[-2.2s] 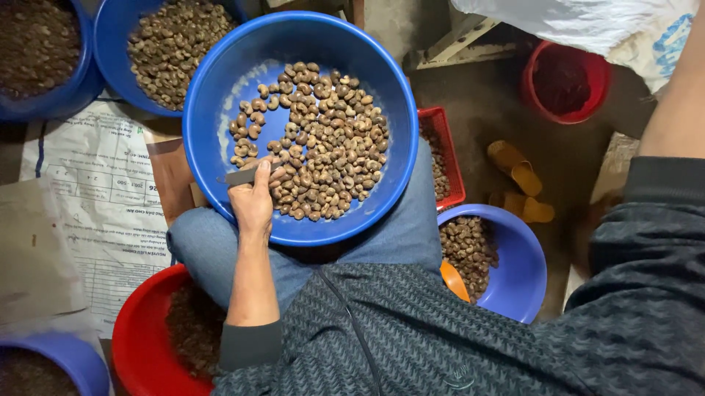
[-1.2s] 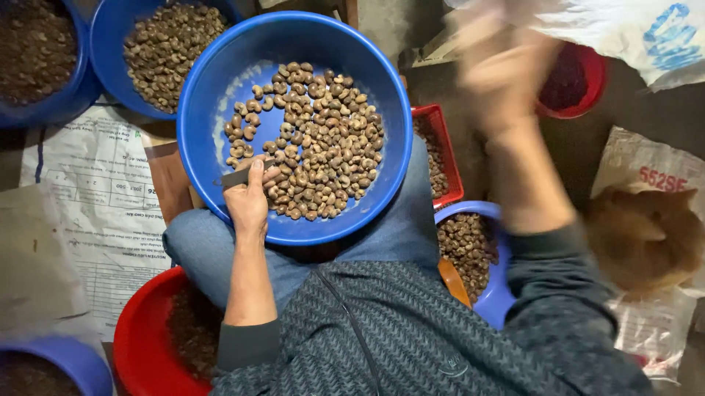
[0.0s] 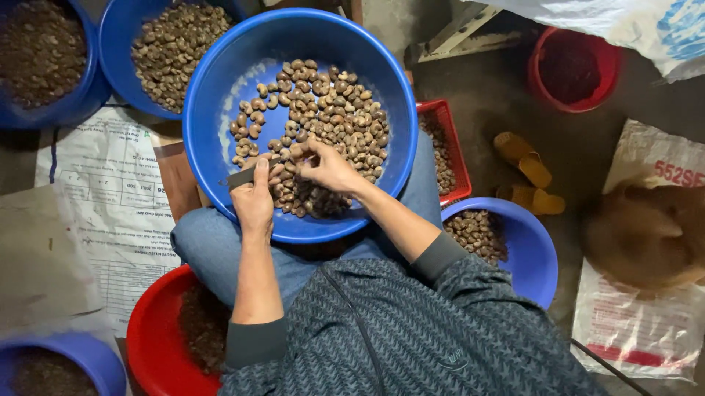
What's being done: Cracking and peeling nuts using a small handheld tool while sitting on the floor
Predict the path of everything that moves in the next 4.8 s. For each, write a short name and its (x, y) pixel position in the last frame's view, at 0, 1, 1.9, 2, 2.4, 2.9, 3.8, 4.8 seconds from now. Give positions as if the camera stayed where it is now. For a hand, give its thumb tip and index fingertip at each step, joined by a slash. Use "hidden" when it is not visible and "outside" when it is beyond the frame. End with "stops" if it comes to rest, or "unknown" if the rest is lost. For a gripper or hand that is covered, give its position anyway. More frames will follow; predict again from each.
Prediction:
right hand: (300, 169)/(295, 154) (284, 163)/(279, 142) stops

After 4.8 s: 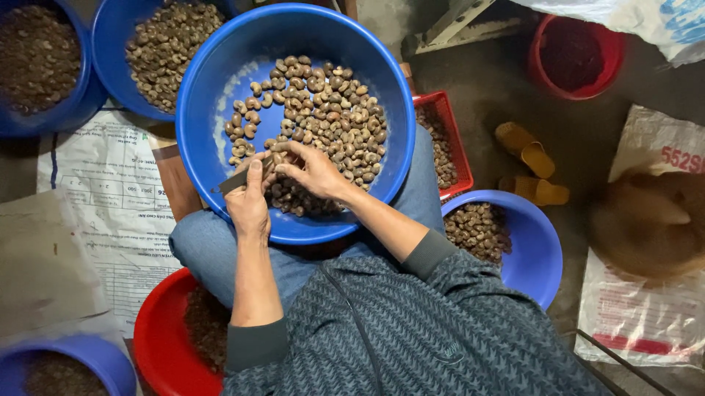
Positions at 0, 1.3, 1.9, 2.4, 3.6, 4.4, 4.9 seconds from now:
right hand: (278, 168)/(274, 146) (278, 169)/(274, 148) (280, 163)/(277, 149) (281, 159)/(278, 145) (477, 189)/(481, 187) (414, 126)/(417, 107) (285, 130)/(280, 121)

